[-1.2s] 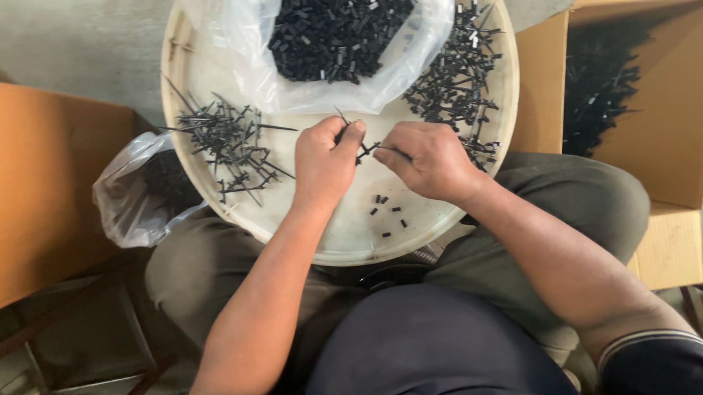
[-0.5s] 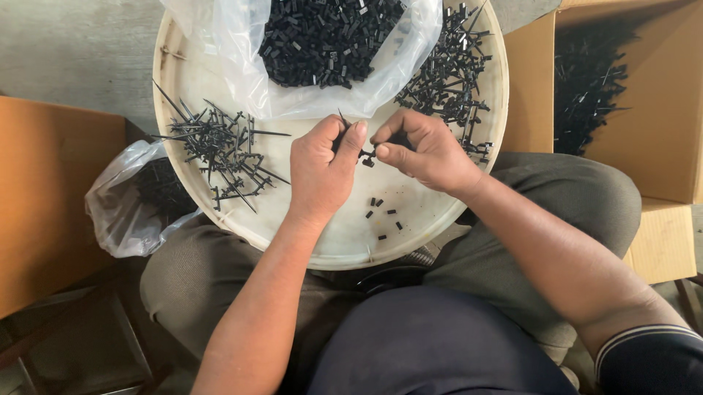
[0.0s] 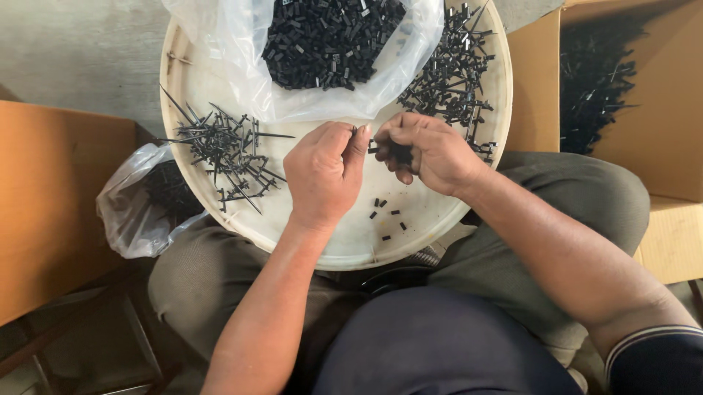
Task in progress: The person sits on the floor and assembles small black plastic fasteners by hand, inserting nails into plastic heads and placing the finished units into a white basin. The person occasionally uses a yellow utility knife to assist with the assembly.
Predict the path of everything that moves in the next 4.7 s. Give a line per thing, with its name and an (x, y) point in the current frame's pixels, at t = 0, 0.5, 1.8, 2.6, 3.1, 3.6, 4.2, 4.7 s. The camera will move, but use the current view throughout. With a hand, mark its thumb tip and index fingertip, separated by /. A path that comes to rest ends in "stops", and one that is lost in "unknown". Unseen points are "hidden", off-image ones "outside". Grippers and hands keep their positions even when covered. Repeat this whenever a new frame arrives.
black plastic spiked stem with small heads: (362, 143) (349, 158) hidden hidden hidden hidden hidden hidden
black plastic spiked stem with small heads: hidden hidden (403, 166) (359, 155) (352, 143) (344, 160) (351, 159) (360, 160)
handful of small black plastic heads: (400, 153) hidden (463, 100) (399, 137) (395, 157) (385, 161) (389, 149) (390, 163)
left hand: (367, 128)/(352, 141) (343, 127)/(331, 149) (396, 152)/(393, 156) (360, 144)/(365, 148) (349, 137)/(345, 140) (346, 137)/(340, 163) (353, 134)/(346, 161) (361, 146)/(346, 160)
right hand: (398, 129)/(389, 138) (378, 169)/(389, 165) (462, 52)/(446, 78) (372, 142)/(385, 145) (391, 122)/(387, 138) (363, 167)/(378, 166) (371, 157)/(373, 151) (383, 135)/(382, 149)

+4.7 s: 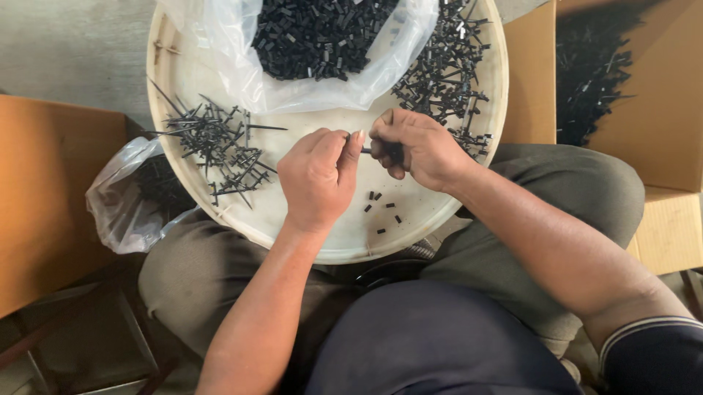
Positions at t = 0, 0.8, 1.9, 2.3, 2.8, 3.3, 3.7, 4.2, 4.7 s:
black plastic spiked stem with small heads: (362, 147) (259, 126) hidden hidden hidden hidden hidden hidden hidden
black plastic spiked stem with small heads: hidden hidden (390, 146) (382, 142) (371, 157) (377, 135) (366, 147) (354, 145) (378, 153)
handful of small black plastic heads: (392, 151) (432, 124) hidden hidden (405, 129) (407, 141) (401, 143) (409, 146) (399, 136)
left hand: (364, 132)/(348, 147) (277, 132)/(248, 118) (380, 147)/(381, 167) (369, 151)/(375, 169) (369, 154)/(363, 146) (378, 134)/(370, 134) (359, 128)/(350, 145) (346, 119)/(336, 151) (381, 143)/(365, 157)
right hand: (386, 123)/(385, 137) (426, 98)/(421, 106) (460, 52)/(443, 86) (416, 98)/(412, 111) (374, 135)/(387, 141) (397, 108)/(397, 124) (374, 151)/(387, 154) (398, 129)/(398, 131) (374, 138)/(380, 145)

